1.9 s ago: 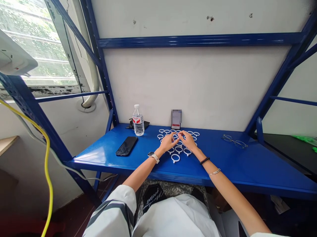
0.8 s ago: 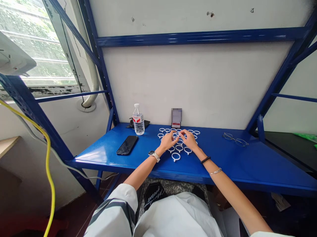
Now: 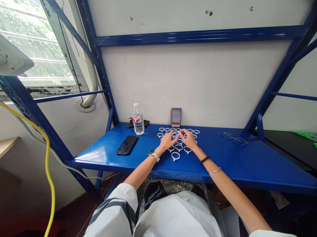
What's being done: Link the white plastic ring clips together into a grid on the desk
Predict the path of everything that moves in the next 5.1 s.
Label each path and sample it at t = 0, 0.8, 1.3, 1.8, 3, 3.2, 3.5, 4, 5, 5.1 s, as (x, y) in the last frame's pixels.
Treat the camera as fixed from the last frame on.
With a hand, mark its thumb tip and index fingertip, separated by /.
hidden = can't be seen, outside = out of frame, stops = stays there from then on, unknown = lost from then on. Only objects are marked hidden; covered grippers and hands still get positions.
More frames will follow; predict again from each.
left hand: (179, 136)/(176, 131) (179, 136)/(177, 131) (179, 136)/(177, 131) (179, 136)/(177, 132) (176, 133)/(176, 137) (176, 133)/(176, 138) (176, 132)/(175, 139) (176, 132)/(175, 137) (180, 136)/(176, 130) (180, 136)/(176, 130)

